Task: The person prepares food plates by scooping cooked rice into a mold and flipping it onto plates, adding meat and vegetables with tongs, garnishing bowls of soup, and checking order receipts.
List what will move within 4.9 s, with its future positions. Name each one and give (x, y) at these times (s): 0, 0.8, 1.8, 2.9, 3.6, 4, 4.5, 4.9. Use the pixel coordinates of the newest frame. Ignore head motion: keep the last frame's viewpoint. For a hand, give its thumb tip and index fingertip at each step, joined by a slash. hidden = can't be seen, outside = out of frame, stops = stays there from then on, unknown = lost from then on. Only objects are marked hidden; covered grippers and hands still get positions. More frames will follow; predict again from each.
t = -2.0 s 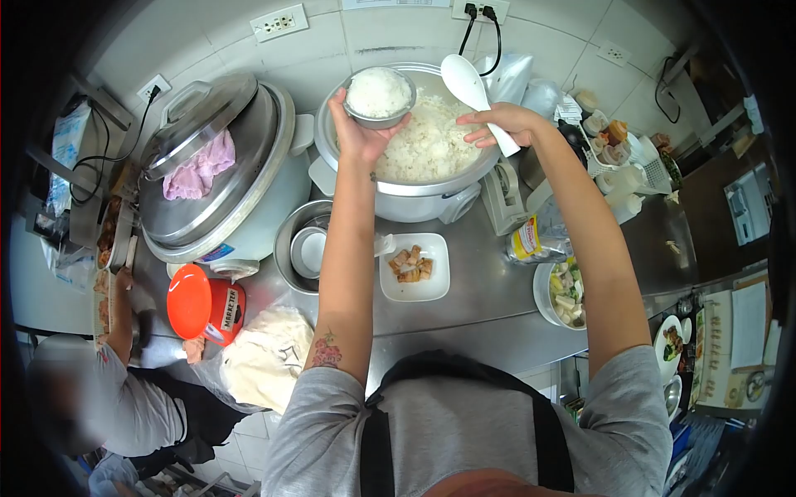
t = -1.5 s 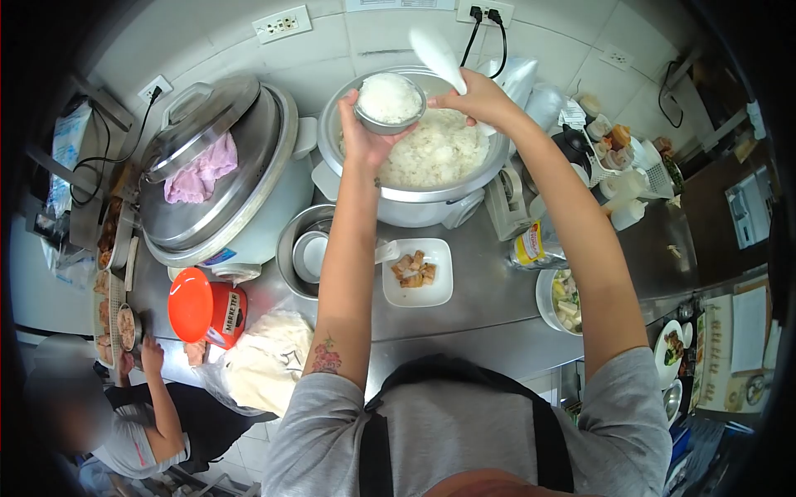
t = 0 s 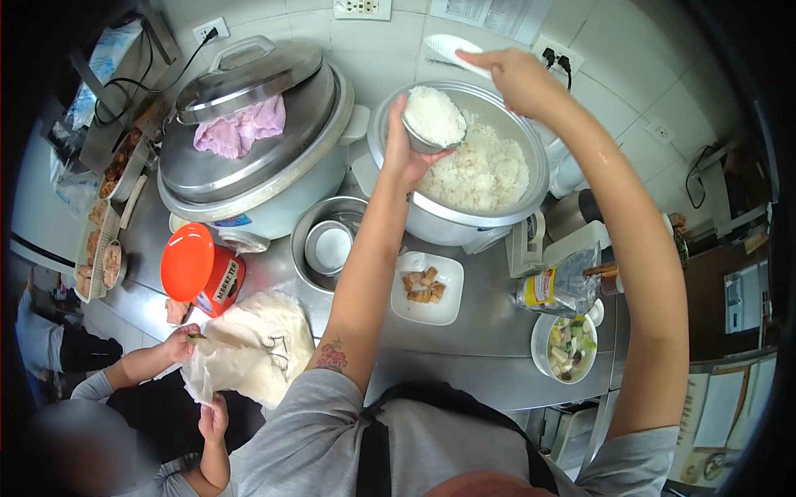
outer metal rice mold cup: (432, 125) (419, 131) (414, 129) (278, 396) (241, 422) (255, 392) (335, 399) (586, 412)
inner metal rice mold cup: (434, 121) hidden hidden (277, 395) (241, 422) (255, 392) (335, 399) (587, 412)
molded portion of white rice: (435, 114) (424, 127) (419, 116) (277, 393) (241, 422) (256, 392) (335, 399) (588, 410)
white plastic rice paddle: (464, 56) (438, 115) (424, 113) (377, 265) stops
steel rice cooker lid: (249, 78) (249, 78) (249, 78) (249, 78) (283, 70) (462, 138) (472, 143) (472, 143)
left hand: (401, 94)/(437, 99) (396, 95)/(428, 98) (392, 99)/(420, 98) (236, 395)/(262, 367) (209, 431)/(216, 398) (212, 390)/(237, 352) (304, 385)/(351, 364) (599, 396)/(605, 393)
right hand: (492, 82)/(458, 71) (474, 128)/(435, 115) (445, 147)/(419, 114) (356, 229)/(353, 215) (271, 16)/(286, 21) (497, 127)/(485, 96) (491, 287)/(500, 279) (614, 481)/(612, 481)

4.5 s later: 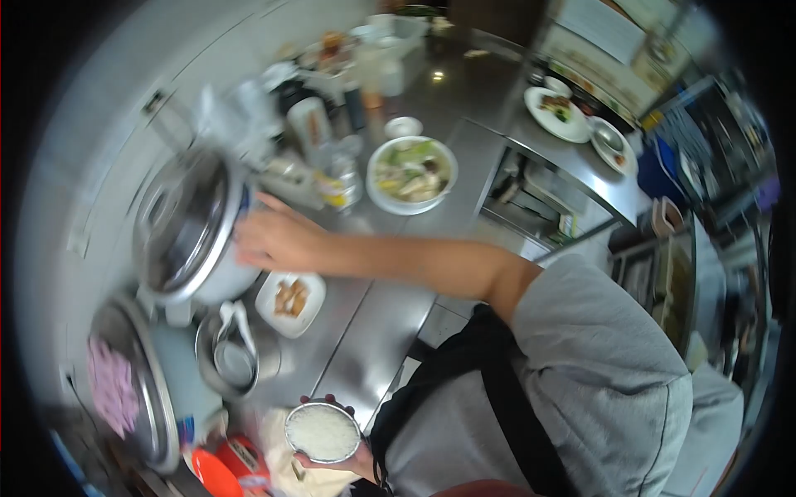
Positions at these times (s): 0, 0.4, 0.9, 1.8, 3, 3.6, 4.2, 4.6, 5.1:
outer metal rice mold cup: (322, 432) (486, 177) (577, 132) (561, 90) (627, 147) (628, 160) stops
inner metal rice mold cup: (322, 432) (486, 176) (577, 131) (561, 90) hidden hidden hidden hidden hidden
molded portion of white rice: (322, 432) (461, 185) (566, 138) (551, 98) hidden hidden hidden hidden hidden
steel mixing bowl: (607, 138) (607, 138) (608, 138) (501, 105) stops
green beans: hidden (617, 135) (609, 137) (503, 109) (495, 115) stops
white plate with sliced fried meat: (613, 149) (613, 149) (613, 149) (613, 149) (609, 167) (612, 166) (618, 158) stops
left hand: (292, 450)/(297, 404) (443, 168)/(461, 154) (550, 112)/(561, 120) (536, 77)/(549, 85) (631, 158)/(625, 145) (631, 176)/(631, 157) (630, 168)/(626, 169) stops
right hand: (251, 266)/(251, 253) (615, 163)/(615, 165) (614, 149)/(619, 148) (529, 114)/(528, 105) (638, 178)/(639, 175) (640, 179)/(646, 166) (629, 162)/(628, 163) (626, 164)/(625, 165) (632, 158)/(632, 143)

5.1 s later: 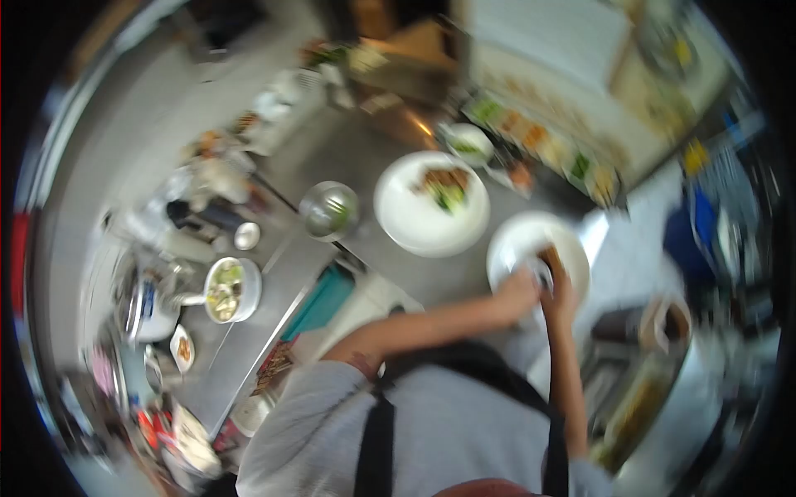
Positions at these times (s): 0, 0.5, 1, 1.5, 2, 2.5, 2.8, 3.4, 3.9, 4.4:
outer metal rice mold cup: (536, 275) (504, 260) (460, 274) (403, 294) (182, 349) (153, 376) (143, 376) hidden hidden hidden
inner metal rice mold cup: hidden (536, 285) (514, 296) (406, 293) (183, 348) (153, 375) (143, 376) hidden hidden hidden
steel mixing bowl: (330, 210) (330, 210) (330, 210) (330, 210) (330, 210) (330, 210) (330, 210) (330, 210) (330, 210) (345, 222)
left hand: (532, 297)/(530, 295) (489, 276)/(487, 262) (458, 284)/(450, 270) (382, 293)/(398, 286) (180, 363)/(190, 358) (145, 378)/(144, 382) (151, 360)/(148, 355) (133, 370)/(127, 367) (282, 323)/(272, 283) (313, 222)/(315, 220)
right hand: (543, 283)/(553, 256) (520, 305)/(539, 296) (503, 307)/(513, 310) (542, 280)/(526, 276) (459, 277)/(433, 283) (211, 327)/(214, 324) (189, 340)/(192, 338) (188, 334)/(190, 337) (305, 312)/(309, 296) (492, 350)/(500, 314)

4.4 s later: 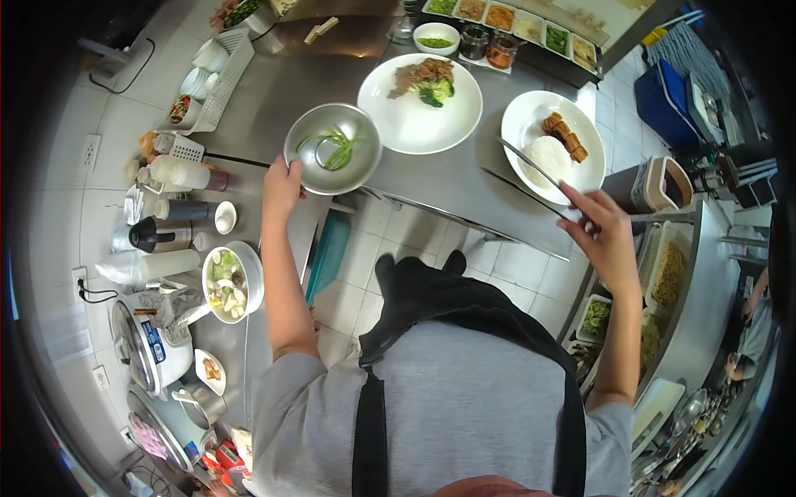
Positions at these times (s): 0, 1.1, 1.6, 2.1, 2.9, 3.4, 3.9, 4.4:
steel mixing bowl: (332, 148) (504, 119) (492, 93) (488, 81) (503, 81) (536, 309) outside outside
green beans: (331, 147) (570, 152) (559, 161) (556, 159) stops
metal tongs: (537, 184) (591, 178) (583, 185) (573, 135) (583, 175) (512, 358) (381, 449) (361, 435)
left hand: (296, 161)/(296, 160) (478, 93)/(468, 93) (467, 69)/(459, 74) (457, 56)/(452, 66) (475, 53)/(468, 61) (555, 287)/(545, 279) outside outside
right hand: (564, 227)/(563, 183) (603, 211)/(603, 198) (587, 212)/(589, 204) (586, 160)/(586, 156) (583, 200)/(588, 198) (494, 370)/(501, 369) (370, 448)/(370, 445) (353, 428)/(352, 424)

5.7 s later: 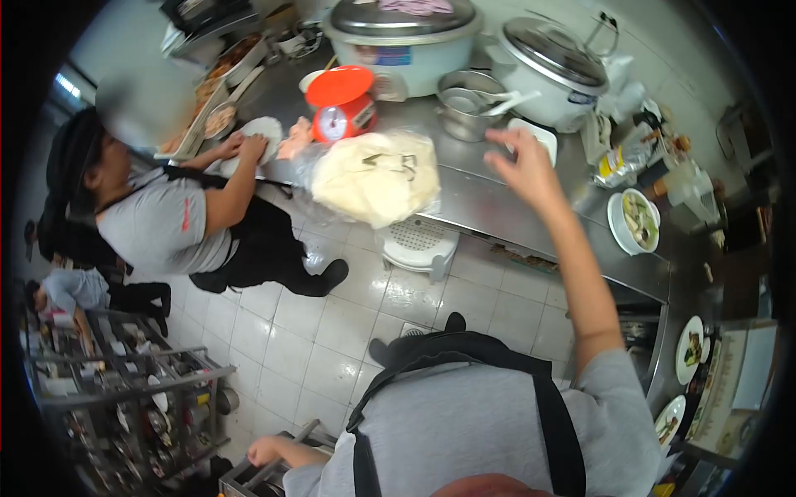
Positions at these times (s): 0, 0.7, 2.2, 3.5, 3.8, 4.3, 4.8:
white plate with sliced fried meat: (669, 422) (669, 422) (647, 434) (660, 412) stops
left hand: (249, 454)/(251, 457) (507, 229)/(510, 221) (643, 300)/(642, 292) (654, 398)/(645, 401) (637, 422)/(628, 420) (591, 463)/(579, 462) (491, 435)/(483, 421)
right hand: (491, 158)/(493, 136) (531, 147)/(532, 125) (672, 439)/(663, 435) (608, 472)/(606, 465) (578, 461)/(574, 457) (526, 362)/(519, 362) (547, 302)/(544, 305)

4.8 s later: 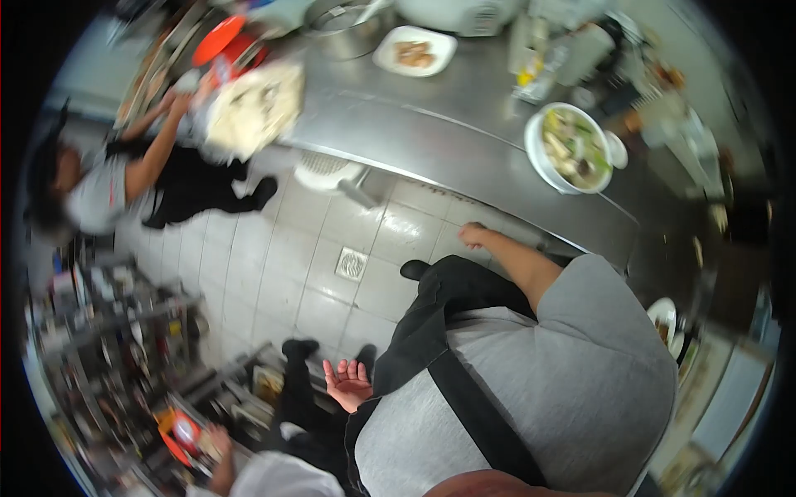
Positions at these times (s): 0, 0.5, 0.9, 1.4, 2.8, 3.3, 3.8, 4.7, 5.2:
left hand: (322, 376)/(324, 359) (349, 272)/(359, 260) (443, 272)/(451, 260) (346, 310)/(353, 295) (520, 340)/(515, 333) (508, 420)/(504, 411) (493, 427)/(494, 417) (597, 380)/(594, 375) (645, 326)/(643, 318)
right hand: (461, 239)/(459, 241) (566, 254)/(561, 249) (529, 313)/(523, 310) (507, 262)/(502, 268) (508, 414)/(508, 406) (408, 414)/(405, 402) (431, 386)/(429, 375) (557, 457)/(557, 449) (560, 438)/(564, 433)

